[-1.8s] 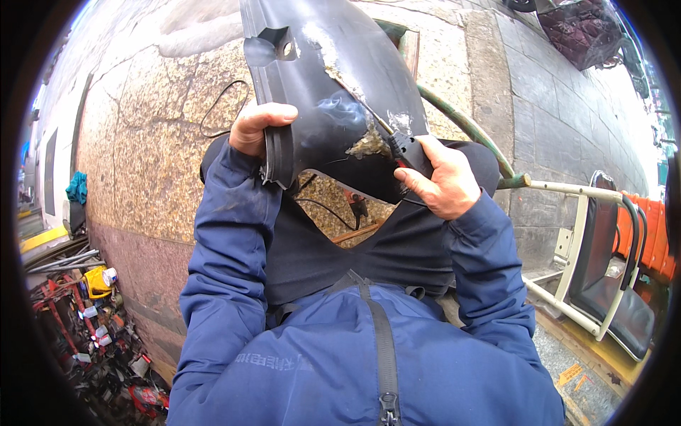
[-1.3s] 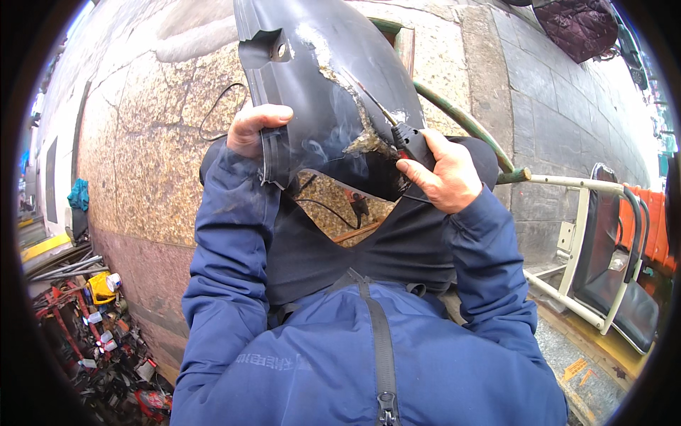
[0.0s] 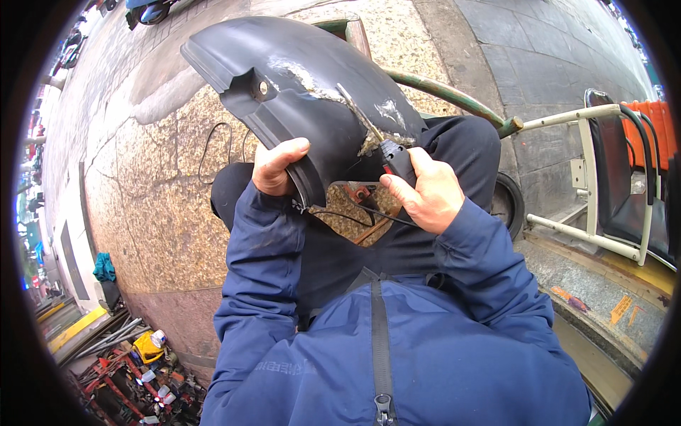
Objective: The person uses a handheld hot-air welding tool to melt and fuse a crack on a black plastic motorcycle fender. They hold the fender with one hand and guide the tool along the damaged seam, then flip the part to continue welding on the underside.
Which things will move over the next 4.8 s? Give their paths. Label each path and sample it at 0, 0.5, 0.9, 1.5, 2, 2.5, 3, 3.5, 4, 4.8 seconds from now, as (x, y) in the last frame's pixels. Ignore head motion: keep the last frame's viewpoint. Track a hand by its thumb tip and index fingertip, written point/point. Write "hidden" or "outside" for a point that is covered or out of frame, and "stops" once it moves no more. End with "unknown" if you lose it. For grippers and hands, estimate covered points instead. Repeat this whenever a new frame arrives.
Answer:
black plastic motorcycle fender: (311, 98) (311, 97) (310, 98) (309, 97) (308, 97) (308, 97) (308, 97) (300, 98) stops
black handheld welding tool: (395, 158) (393, 156) (392, 154) (394, 151) (394, 148) (382, 154) (381, 154) (391, 142) stops
left hand: (295, 145)/(305, 113) (297, 145)/(304, 115) (295, 145)/(304, 114) (292, 146)/(303, 114) (295, 147)/(302, 111) (292, 147)/(300, 112) (291, 146)/(300, 111) (274, 148)/(285, 110) (265, 149)/(279, 114) (264, 150)/(276, 113)
right hand: (383, 179)/(404, 167) (381, 180)/(403, 169) (384, 179)/(405, 167) (387, 177)/(398, 160) (385, 172)/(401, 161) (377, 180)/(389, 162) (378, 181)/(387, 160) (393, 167)/(392, 135) (387, 162)/(385, 132) (388, 165)/(389, 138)

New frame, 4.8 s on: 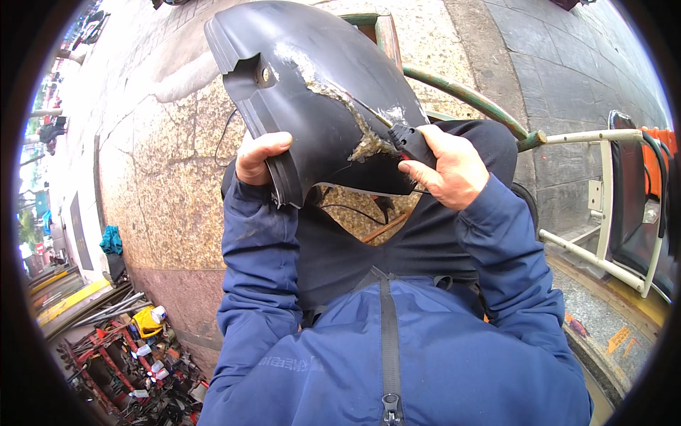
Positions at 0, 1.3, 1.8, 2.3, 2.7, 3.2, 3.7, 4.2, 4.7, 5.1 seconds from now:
black plastic motorcycle fender: (318, 91) (318, 92) (319, 96) (295, 106) (293, 105) (290, 107) (292, 108) (292, 106) stops
black handheld welding tool: (408, 141) (406, 153) (417, 153) (398, 139) (392, 128) (389, 122) stops
left hand: (281, 141)/(297, 103) (278, 141)/(296, 105) (260, 143)/(282, 109) (225, 155)/(257, 113) (220, 158)/(256, 114) (216, 164)/(255, 126) (214, 162)/(251, 118) (217, 164)/(253, 118) (231, 164)/(258, 120) (234, 164)/(260, 122)
right hand: (407, 167)/(410, 139) (403, 178)/(407, 150) (419, 178)/(418, 137) (409, 165)/(395, 127) (404, 154)/(391, 117) (397, 148)/(387, 111) (397, 147)/(386, 112) (398, 150)/(386, 110) (389, 150)/(380, 114) (390, 150)/(384, 116)

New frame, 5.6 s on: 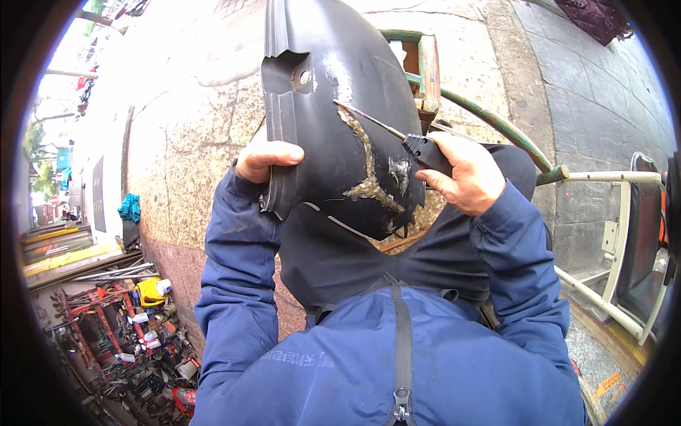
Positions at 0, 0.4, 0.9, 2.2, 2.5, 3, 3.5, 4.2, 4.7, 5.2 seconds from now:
black plastic motorcycle fender: (342, 109) (343, 109) (344, 109) (339, 109) (330, 106) (317, 101) (297, 95) (227, 82) (176, 93) (180, 76)
black handheld welding tool: (422, 151) (418, 159) (419, 155) (475, 147) (450, 165) (447, 165) (465, 156) (458, 152) (426, 142) (406, 125)
left hand: (291, 156)/(315, 117) (293, 157)/(318, 118) (289, 158)/(317, 125) (236, 121)/(279, 94) (223, 121)/(261, 94) (227, 119)/(257, 92) (224, 111)/(244, 90) (285, 129)/(275, 93) (306, 126)/(296, 104) (319, 123)/(312, 101)
right hand: (424, 179)/(422, 145) (419, 185)/(418, 152) (419, 181)/(420, 149) (462, 162)/(463, 155) (441, 187)/(448, 170) (439, 188)/(446, 170) (454, 176)/(456, 164) (440, 164)/(447, 158) (408, 160)/(415, 146) (374, 150)/(385, 136)

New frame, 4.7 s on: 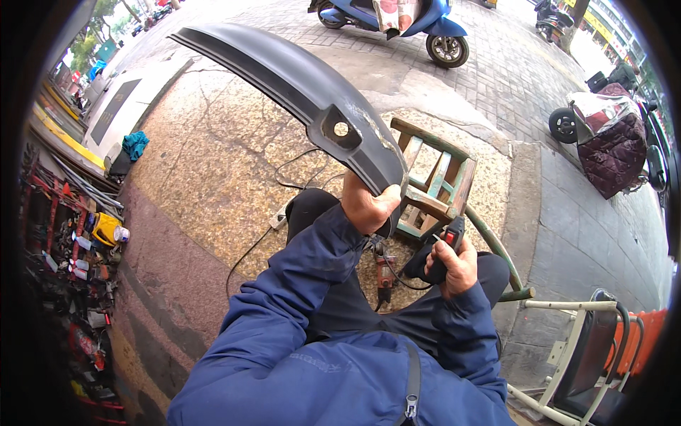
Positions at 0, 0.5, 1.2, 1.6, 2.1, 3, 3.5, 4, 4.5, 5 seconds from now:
black plastic motorcycle fender: (319, 98) (330, 88) (375, 129) (395, 162) (399, 167) (399, 170) stops
black handheld welding tool: (452, 234) (450, 217) (450, 219) (452, 227) (453, 222) (454, 223) stops
left hand: (394, 187)/(398, 169) (402, 189)/(407, 173) (388, 227)/(402, 189) (385, 252)/(410, 213) (386, 254)/(416, 215) (387, 256)/(415, 214) (388, 255)/(415, 214) (387, 256)/(413, 217) (390, 257)/(419, 214) (386, 258)/(410, 218)
right hand: (437, 241)/(441, 234) (424, 225)/(431, 219) (434, 234)/(452, 208) (441, 244)/(454, 218) (445, 239)/(456, 214) (446, 240)/(456, 216) (446, 241)/(455, 217) (446, 240)/(455, 215) (446, 242)/(454, 215) (452, 242)/(458, 215)

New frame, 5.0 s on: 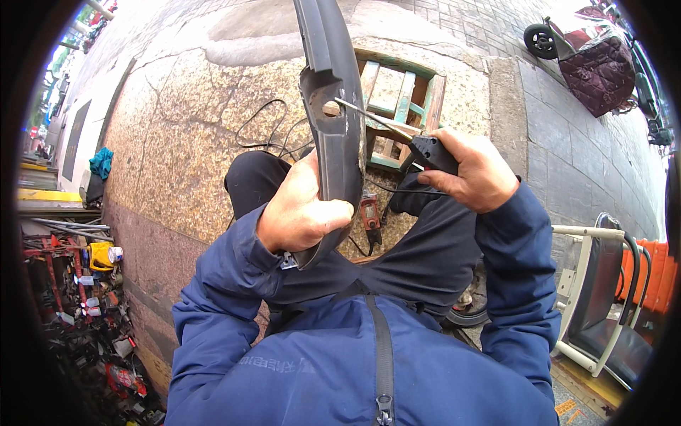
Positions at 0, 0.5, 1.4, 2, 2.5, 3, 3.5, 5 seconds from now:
black handheld welding tool: (430, 152) (433, 152) (434, 144) (433, 141) (434, 147) (431, 168) (427, 172) (421, 175)
left hand: (341, 211)/(364, 155) (350, 209)/(362, 162) (342, 210)/(364, 159) (342, 213)/(363, 161) (342, 213)/(364, 160) (347, 212)/(365, 172) (350, 212)/(364, 166) (344, 212)/(363, 173)
right hand: (426, 174)/(428, 141) (427, 175)/(432, 143) (429, 168)/(434, 139) (424, 166)/(437, 139) (429, 172)/(433, 140) (426, 195)/(435, 162) (423, 196)/(427, 162) (419, 200)/(423, 167)

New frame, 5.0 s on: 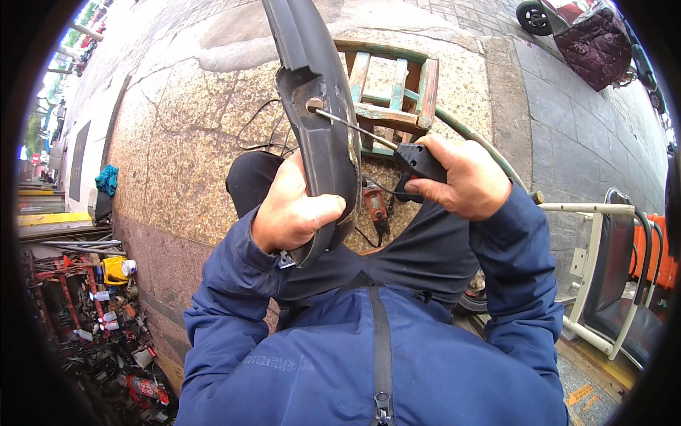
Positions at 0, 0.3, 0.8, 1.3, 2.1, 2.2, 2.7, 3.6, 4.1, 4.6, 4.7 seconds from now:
black plastic motorcycle fender: (322, 103) (321, 102) (323, 97) (322, 98) (329, 74) (326, 58) (294, 22) outside outside (368, 20) (364, 28)
black handheld welding tool: (416, 161) (417, 157) (411, 151) (408, 152) (435, 132) (449, 119) (466, 61) (425, 66) (428, 88) (435, 103) (434, 106)
left hand: (337, 204)/(354, 163) (338, 203)/(355, 157) (341, 207)/(365, 145) (340, 209)/(373, 145) (356, 181)/(385, 122) (363, 168)/(384, 113) (357, 125)/(328, 62) (314, 90)/(303, 52) (301, 90)/(311, 44) (330, 141)/(325, 77) (358, 176)/(348, 117)
right hand: (416, 187)/(418, 152) (415, 183)/(417, 148) (406, 176)/(411, 140) (404, 177)/(409, 141) (412, 159)/(417, 129) (423, 139)/(429, 118) (440, 56)/(439, 64) (426, 18)/(422, 29) (430, 45)/(434, 34) (443, 66)/(444, 58) (440, 73)/(444, 64)

